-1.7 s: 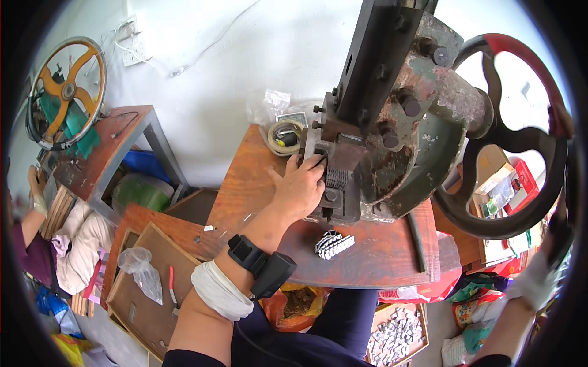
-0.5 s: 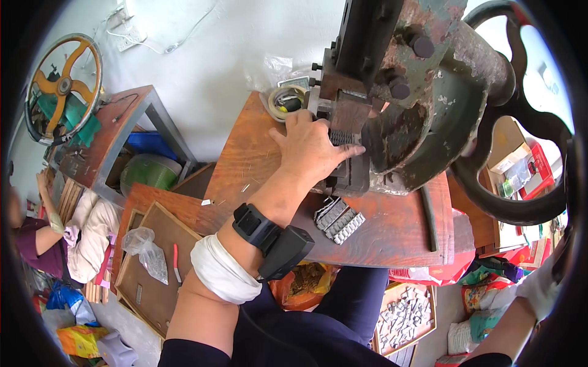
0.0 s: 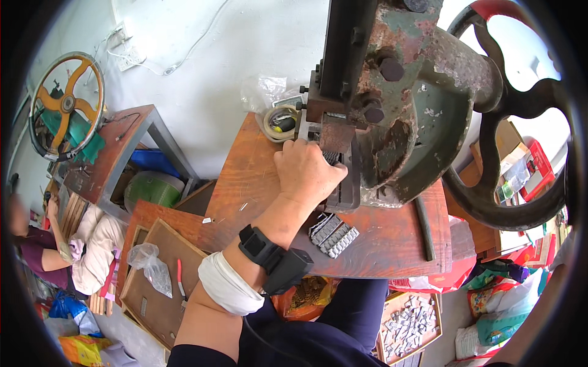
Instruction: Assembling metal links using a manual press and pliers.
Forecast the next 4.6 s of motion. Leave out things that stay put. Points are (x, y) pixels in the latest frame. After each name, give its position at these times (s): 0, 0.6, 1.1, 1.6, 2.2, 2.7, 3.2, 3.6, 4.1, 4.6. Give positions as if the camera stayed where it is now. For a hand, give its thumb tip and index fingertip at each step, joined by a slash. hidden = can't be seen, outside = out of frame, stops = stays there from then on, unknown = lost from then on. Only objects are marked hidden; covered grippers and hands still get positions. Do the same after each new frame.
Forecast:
bunch of metal link strips: (331, 157) (269, 233) (283, 238) (276, 239) (282, 274) (294, 297) (296, 300) hidden hidden hidden
bunch of metal link strips: (333, 235) (333, 235) (333, 235) (333, 235) (326, 244) (317, 262) (324, 290) (297, 281) (308, 312) (299, 316)
left hand: (334, 163)/(315, 155) (264, 247)/(256, 226) (279, 251)/(269, 216) (276, 255)/(268, 218) (283, 279)/(283, 273) (290, 282)/(302, 294) (293, 289)/(304, 297) (310, 317)/(301, 313) (239, 315)/(237, 312) (205, 304)/(195, 302)

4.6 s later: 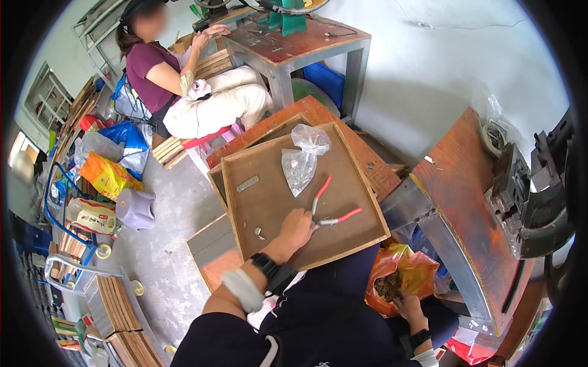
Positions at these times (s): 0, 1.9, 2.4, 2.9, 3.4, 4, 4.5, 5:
bunch of metal link strips: (395, 295) (416, 299) (414, 307) (413, 315) (411, 322) (402, 316) (399, 316) (406, 304)
short flat metal watch band piece: (247, 184) (254, 179) (259, 188) (263, 196) (267, 204) (270, 205) (276, 208) (271, 209)
left hand: (316, 226)/(307, 218) (263, 188)/(257, 180) (230, 190)/(227, 187) (250, 180)/(252, 179) (237, 210)/(238, 208) (271, 209)/(267, 201) (267, 206)/(267, 200) (244, 218)/(241, 209)
right hand: (393, 300)/(397, 291) (411, 306)/(416, 292) (394, 311)/(400, 298) (399, 323)/(408, 312) (404, 326)/(411, 312) (397, 320)/(403, 308) (394, 321)/(400, 309) (399, 310)/(404, 298)

